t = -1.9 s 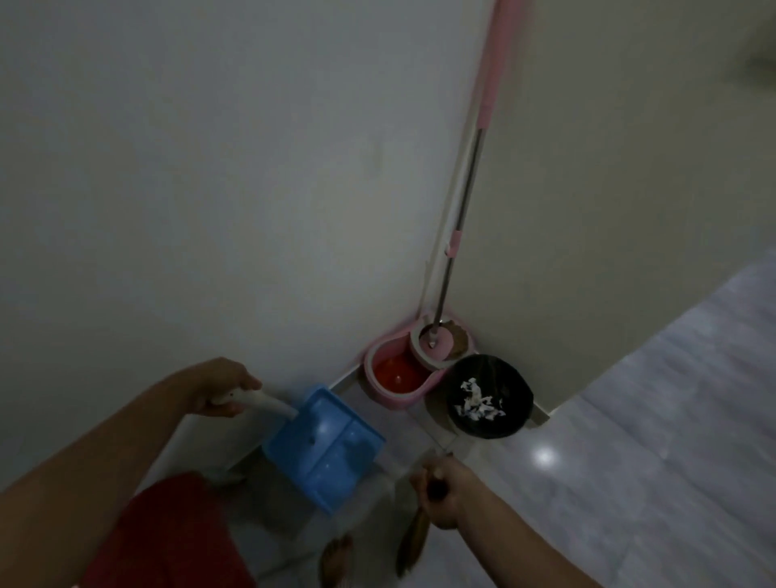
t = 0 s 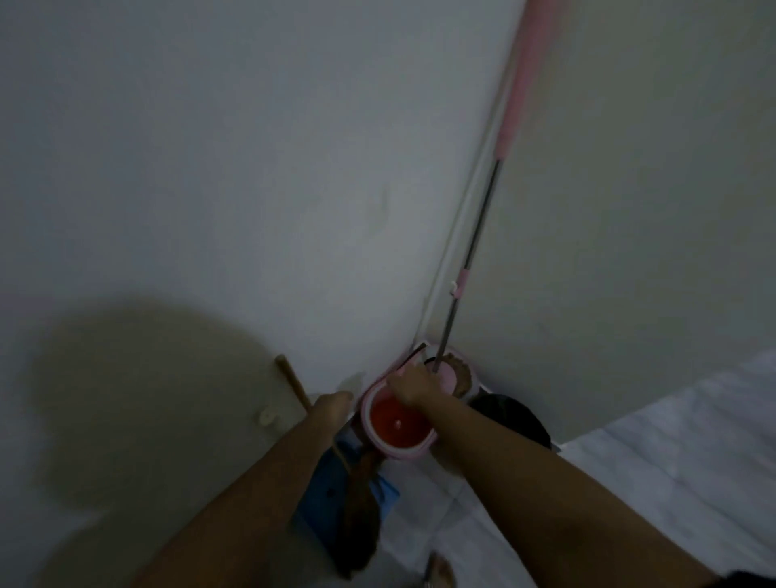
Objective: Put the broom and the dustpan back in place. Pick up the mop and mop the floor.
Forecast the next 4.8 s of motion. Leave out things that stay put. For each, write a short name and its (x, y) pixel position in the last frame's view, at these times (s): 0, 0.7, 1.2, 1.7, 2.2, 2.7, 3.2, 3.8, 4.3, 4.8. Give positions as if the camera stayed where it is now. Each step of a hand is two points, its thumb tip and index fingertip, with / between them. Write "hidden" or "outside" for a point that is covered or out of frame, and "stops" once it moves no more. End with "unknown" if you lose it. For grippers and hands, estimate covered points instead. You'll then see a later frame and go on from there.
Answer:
pink spin mop: (483, 216) (483, 216) (503, 213) (609, 173) outside hidden hidden hidden hidden outside
left hand: (352, 392)/(353, 396) (479, 255)/(459, 246) (499, 247)/(495, 248) (595, 220)/(584, 221) outside unknown
right hand: (397, 375)/(406, 376) (499, 174)/(507, 157) (528, 169)/(523, 168) (681, 100)/(682, 90) outside unknown

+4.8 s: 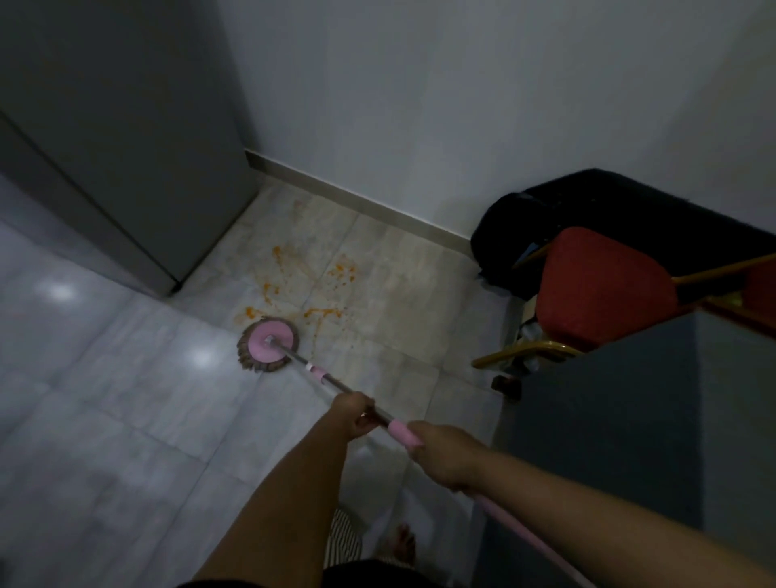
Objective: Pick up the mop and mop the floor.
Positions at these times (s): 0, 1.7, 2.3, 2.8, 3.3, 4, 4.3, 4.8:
pink spin mop: (380, 416) (362, 428) (281, 248) (304, 320) (342, 401) (290, 267) (323, 336) (346, 392)
left hand: (376, 405)/(377, 404) (359, 409)/(357, 414) (284, 238)/(279, 247) (305, 307)/(301, 313) unknown
right hand: (404, 446)/(399, 428) (370, 456)/(370, 426) (275, 248)/(280, 244) (301, 329)/(307, 317) (341, 426)/(346, 399) (284, 269)/(294, 263) (319, 346)/(328, 335) (347, 411)/(351, 389)

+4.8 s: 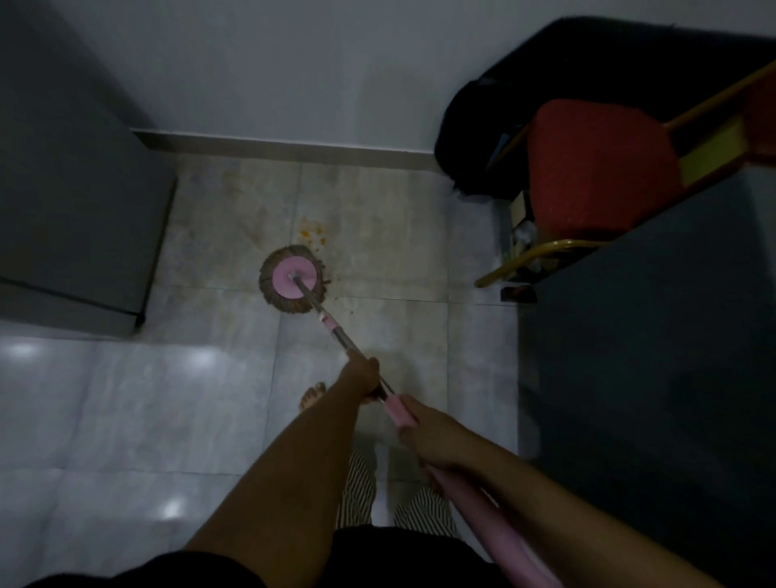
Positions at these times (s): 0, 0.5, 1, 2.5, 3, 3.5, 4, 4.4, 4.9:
pink spin mop: (382, 388) (255, 237) (282, 256) (327, 252) (399, 425) outside (442, 552) (261, 370) (217, 367)
left hand: (374, 358)/(359, 357) (253, 213)/(248, 223) (284, 237)/(273, 236) (333, 236)/(324, 241) (397, 387)/(390, 393) outside (433, 501)/(433, 529) (258, 347)/(261, 351) (215, 348)/(219, 359)
right hand: (398, 420)/(390, 389) (248, 241)/(254, 231) (277, 268)/(288, 253) (324, 268)/(331, 260) (420, 471)/(417, 443) outside outside/(458, 582) (258, 411)/(268, 395) (218, 405)/(229, 380)

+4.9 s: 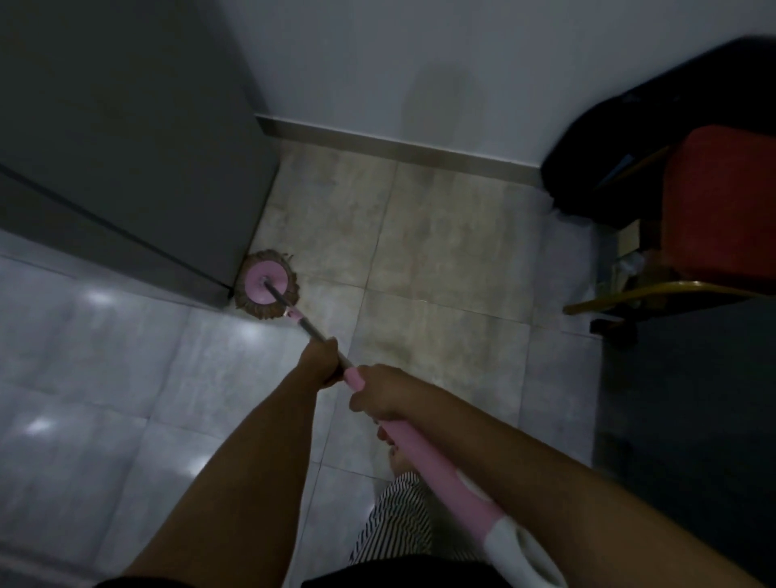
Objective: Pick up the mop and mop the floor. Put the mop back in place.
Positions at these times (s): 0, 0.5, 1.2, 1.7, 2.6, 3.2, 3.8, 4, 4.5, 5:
pink spin mop: (343, 364) (564, 576) (606, 524) (400, 221) (657, 430) (589, 365) outside outside hidden hidden
left hand: (338, 343)/(335, 353) (543, 516)/(550, 525) (586, 460)/(580, 479) (397, 206)/(390, 215) (614, 394)/(618, 407) (558, 351)/(528, 342) outside/(307, 571) outside unknown
right hand: (357, 407)/(360, 380) outside outside/(618, 548) (401, 238)/(400, 234) (770, 457)/(730, 453) (720, 392)/(645, 354) unknown

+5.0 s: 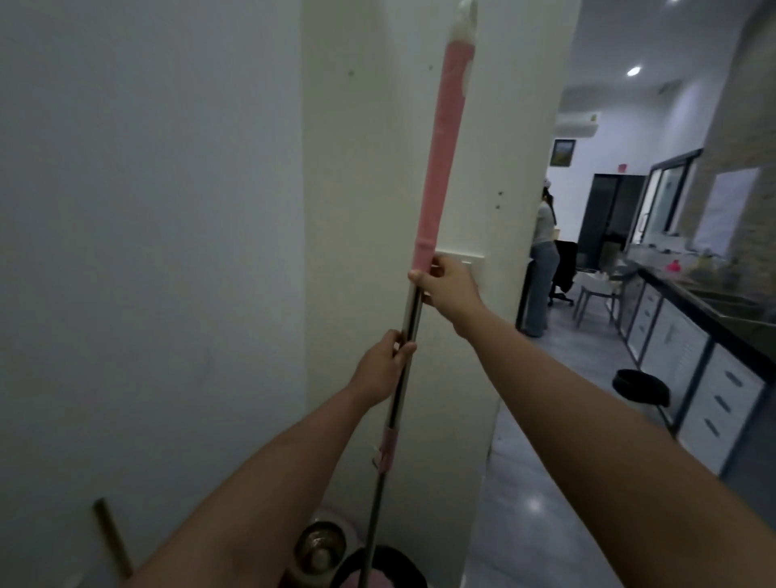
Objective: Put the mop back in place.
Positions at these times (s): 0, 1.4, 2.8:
pink spin mop: (412, 319) (310, 331) (319, 331)
left hand: (411, 339)/(402, 345) (315, 346)/(308, 352) (324, 342)/(318, 349)
right hand: (406, 271)/(410, 260) (311, 307)/(311, 303) (315, 303)/(316, 303)

